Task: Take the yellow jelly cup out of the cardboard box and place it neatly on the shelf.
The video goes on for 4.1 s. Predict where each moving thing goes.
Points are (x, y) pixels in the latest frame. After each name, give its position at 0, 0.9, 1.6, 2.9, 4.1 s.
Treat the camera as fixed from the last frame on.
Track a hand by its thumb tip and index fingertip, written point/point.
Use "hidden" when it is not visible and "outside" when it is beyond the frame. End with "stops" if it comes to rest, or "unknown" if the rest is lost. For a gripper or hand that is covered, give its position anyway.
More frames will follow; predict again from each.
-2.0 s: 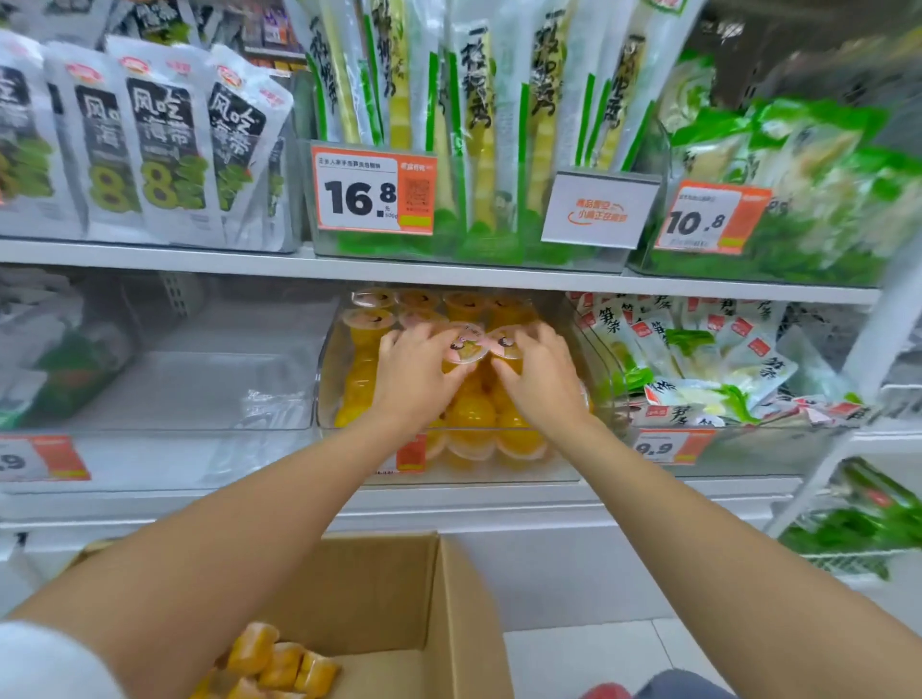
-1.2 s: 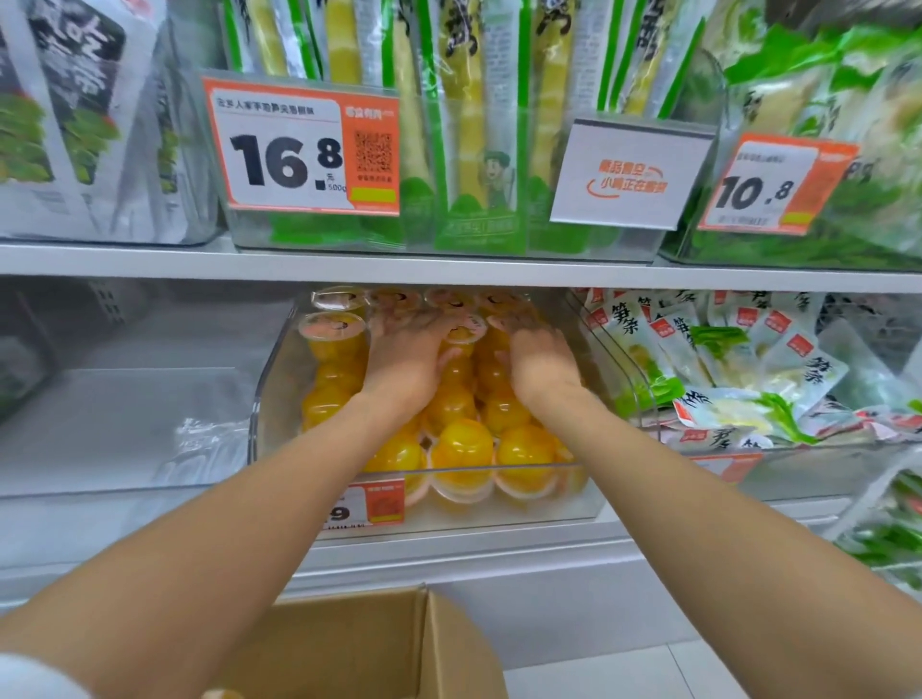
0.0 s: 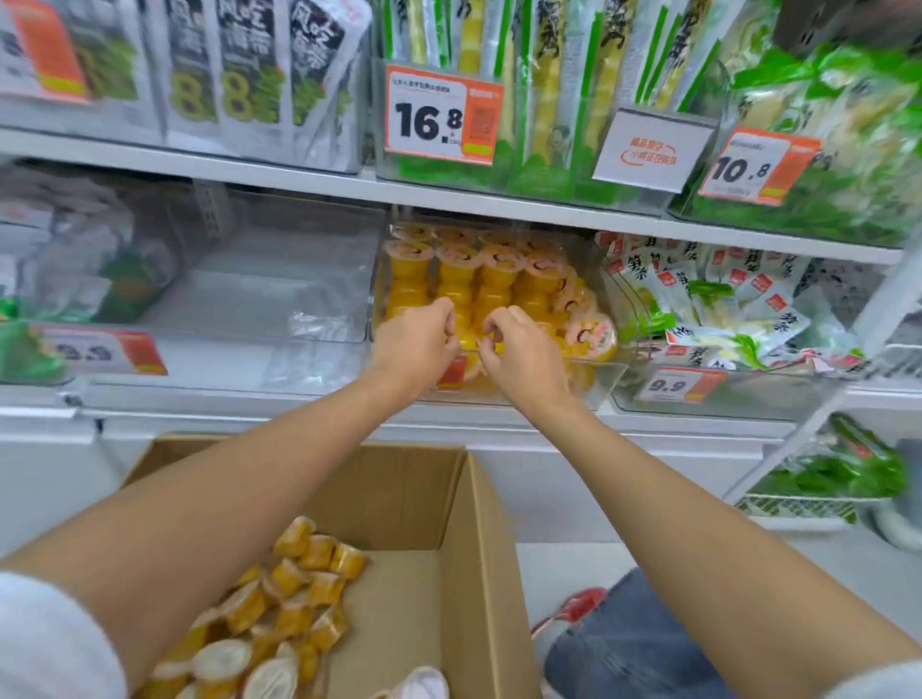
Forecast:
yellow jelly cup with pink lid: hidden outside (327, 572) (412, 279) (406, 278)
yellow jelly cup with pink lid: hidden outside (378, 557) (451, 289) (455, 288)
left hand: (452, 333)/(448, 333) outside (340, 581)/(326, 556) (409, 289)/(417, 264) outside
right hand: (488, 341)/(487, 336) outside (368, 551)/(383, 527) (446, 306)/(466, 273) (396, 687)/(390, 693)

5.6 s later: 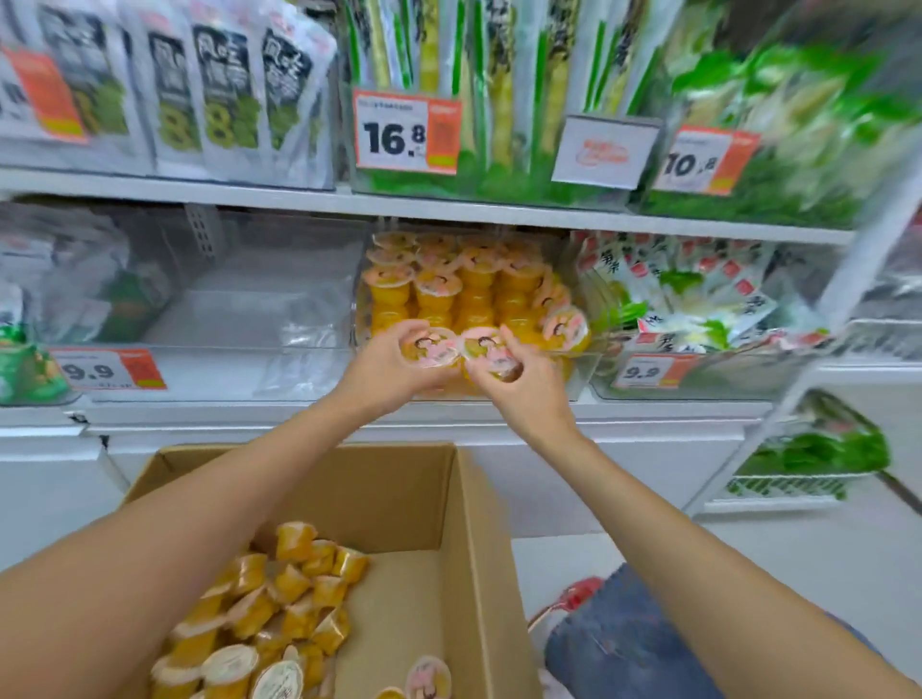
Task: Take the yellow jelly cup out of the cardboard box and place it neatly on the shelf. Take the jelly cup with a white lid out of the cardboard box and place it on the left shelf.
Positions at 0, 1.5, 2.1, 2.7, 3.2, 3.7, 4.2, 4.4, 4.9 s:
yellow jelly cup with pink lid: (431, 350) (479, 293) stops
yellow jelly cup with pink lid: (488, 353) (524, 302) stops
jelly cup with white lid: hidden hidden hidden (221, 558) (238, 542) (161, 326) (201, 291) (199, 292) (190, 288)
jelly cup with white lid: (295, 542) (295, 542) (295, 542) (296, 539) (293, 528) (216, 321) (239, 294) (236, 292) (231, 289)
left hand: (458, 371)/(433, 326) (467, 311)/(460, 304) (253, 559)/(250, 560) (225, 566)/(205, 535) (247, 548)/(225, 541) (171, 347)/(153, 313) (205, 295)/(198, 287) (171, 291)/(183, 276) (189, 316)/(189, 291)
right hand: (466, 363)/(500, 327) (500, 327)/(498, 311) (337, 551)/(335, 541) (279, 544)/(302, 554) (281, 541)/(296, 510) (192, 351)/(219, 315) (227, 305)/(235, 293) (226, 300)/(246, 295) (233, 308)/(228, 281)

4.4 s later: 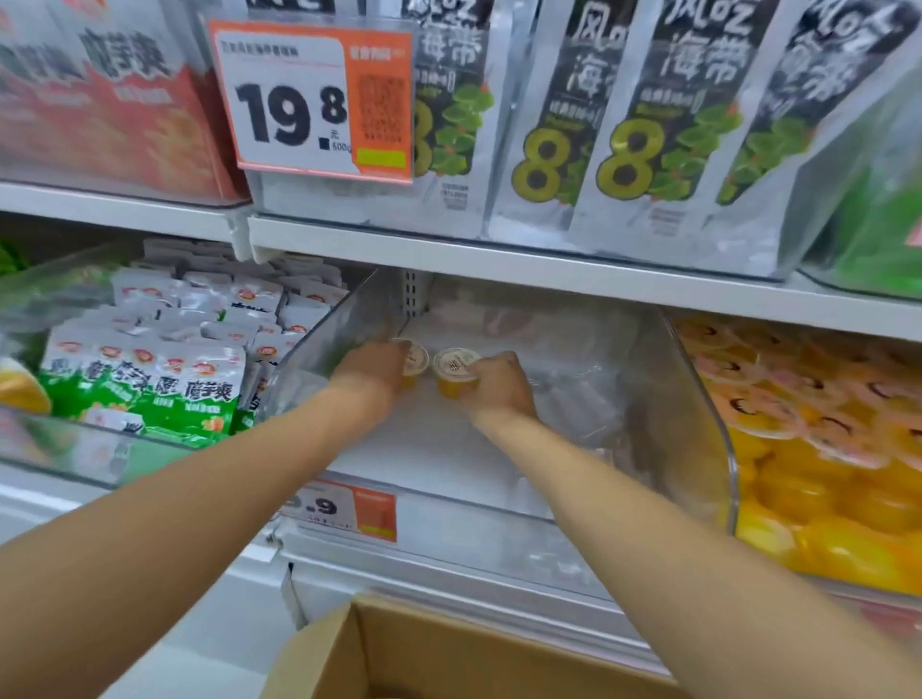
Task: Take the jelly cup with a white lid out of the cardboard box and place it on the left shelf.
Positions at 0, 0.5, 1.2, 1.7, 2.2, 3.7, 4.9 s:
jelly cup with white lid: hidden hidden hidden outside outside (404, 391) (385, 380)
jelly cup with white lid: hidden hidden hidden outside outside (501, 402) (504, 370)
left hand: (387, 363)/(398, 343) (408, 403)/(406, 366) outside outside outside (414, 406)/(394, 368) (437, 439)/(421, 448)
right hand: (448, 384)/(465, 375) (461, 400)/(454, 359) outside outside outside (494, 418)/(509, 390) (520, 425)/(513, 416)

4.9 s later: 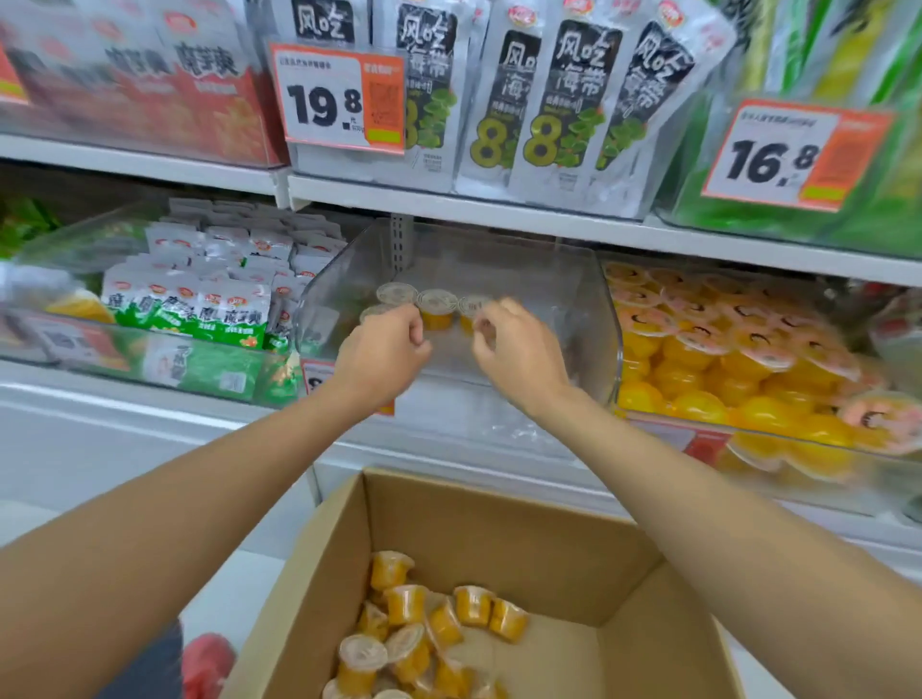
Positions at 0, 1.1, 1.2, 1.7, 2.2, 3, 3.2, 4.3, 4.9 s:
jelly cup with white lid: (406, 602) (409, 606) (407, 609) (426, 575) (400, 327) (432, 330) stops
jelly cup with white lid: (444, 623) (442, 627) (439, 628) (480, 576) (476, 329) (471, 343) (470, 342) stops
jelly cup with white lid: hidden hidden hidden (409, 661) (409, 661) hidden hidden (417, 644) (428, 634)
jelly cup with white lid: hidden hidden hidden hidden hidden hidden hidden outside (505, 649)
left hand: (422, 344)/(411, 347) (426, 593)/(400, 609) (423, 598)/(396, 611) (447, 599)/(402, 547) (437, 359)/(411, 322) (446, 356)/(431, 307) (444, 352)/(433, 316) (435, 664)/(404, 652) (438, 664)/(431, 608)
right hand: (481, 333)/(477, 328) (443, 600)/(467, 630) (441, 596)/(471, 630) (466, 600)/(480, 570) (454, 354)/(471, 316) (473, 354)/(481, 357) (471, 348)/(474, 336) (500, 696)/(504, 680) (504, 685)/(512, 638)

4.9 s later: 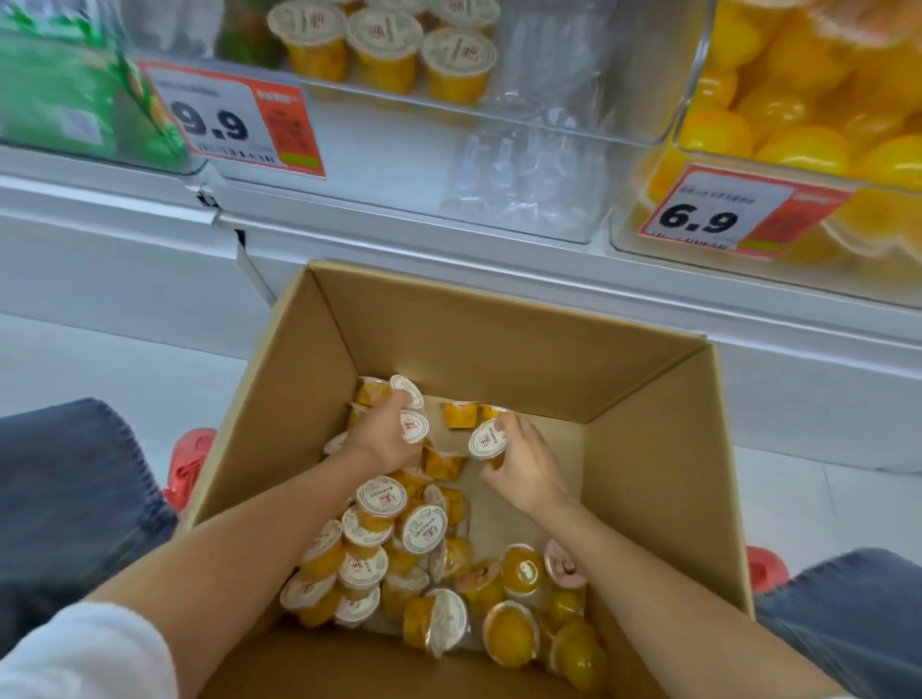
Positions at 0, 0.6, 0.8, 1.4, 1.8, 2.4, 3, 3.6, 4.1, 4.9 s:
jelly cup with white lid: (411, 428) (297, 80) outside (316, 72) (298, 71) (268, 69) stops
jelly cup with white lid: (488, 441) (430, 100) outside (371, 88) (362, 83) stops
jelly cup with white lid: hidden (429, 436) (429, 436) (429, 436) (429, 436) (429, 436) (429, 436) (436, 434) (444, 368) (296, 48)
jelly cup with white lid: (497, 418) (497, 418) (497, 418) (497, 418) (497, 418) (497, 418) (497, 418) (494, 424) (498, 382) (434, 57)
left hand: (421, 452)/(414, 405) (350, 157)/(310, 8) outside (351, 128)/(335, 32) (374, 117)/(360, 51) (359, 89)/(336, 87) (408, 420)/(398, 433) (434, 432)/(426, 448) (427, 350)/(432, 350) (271, 8)/(274, 36)
right hand: (485, 470)/(496, 431) (404, 167)/(470, 34) (362, 18)/outside (375, 114)/(406, 101) (443, 66)/(456, 68) (427, 112)/(424, 99) (514, 450)/(510, 433) (481, 434)/(497, 427) (484, 411)/(515, 348) (424, 82)/(432, 46)

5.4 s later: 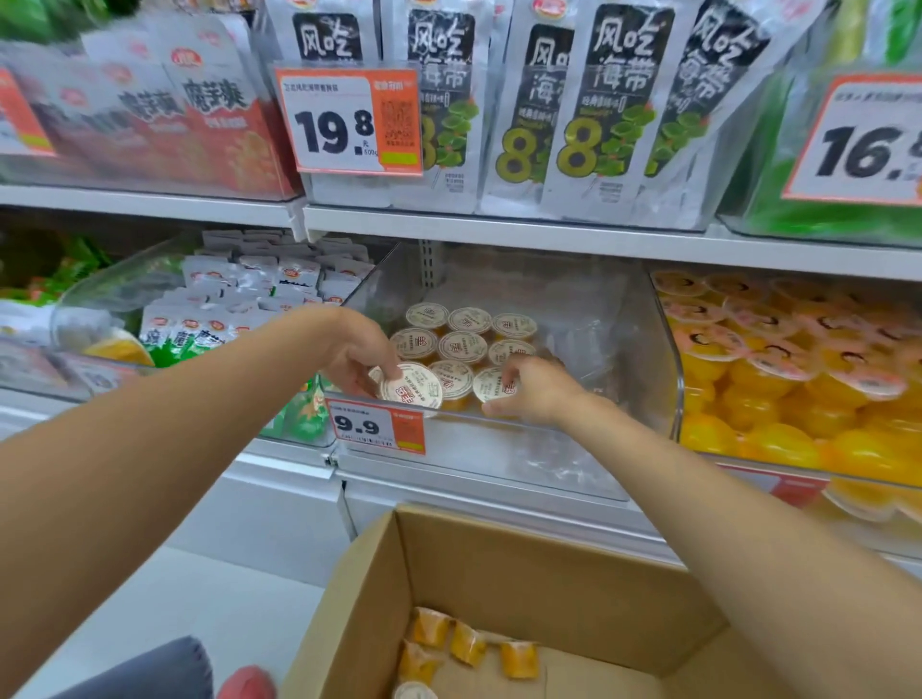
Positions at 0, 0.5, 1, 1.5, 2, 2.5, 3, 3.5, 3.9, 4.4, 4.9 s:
jelly cup with white lid: (394, 387) (394, 387) (394, 387) (406, 373) (392, 366) (392, 366) (392, 366) (392, 366) hidden hidden hidden
jelly cup with white lid: (411, 389) (410, 385) (394, 373) hidden hidden hidden hidden hidden hidden hidden hidden
jelly cup with white lid: outside outside outside outside outside outside outside (470, 620) (435, 372) (447, 418) (439, 417)
jelly cup with white lid: outside outside outside outside outside outside outside (523, 627) (513, 387) (499, 429) (492, 428)
left hand: (395, 380)/(396, 383) (406, 372)/(406, 369) (385, 345)/(392, 342) (407, 404)/(392, 398) (465, 405)/(462, 411) (451, 660)/(434, 668) outside (497, 665)/(486, 600) (475, 405)/(448, 358) (447, 413)/(443, 388) (464, 428)/(408, 403)
right hand: (484, 409)/(508, 388) (470, 351)/(476, 359) (416, 422)/(420, 421) (494, 417)/(500, 387) (514, 409)/(510, 409) (570, 687)/outside outside (531, 630)/(524, 592) (529, 394)/(517, 367) (525, 419)/(518, 416) (494, 438)/(516, 407)

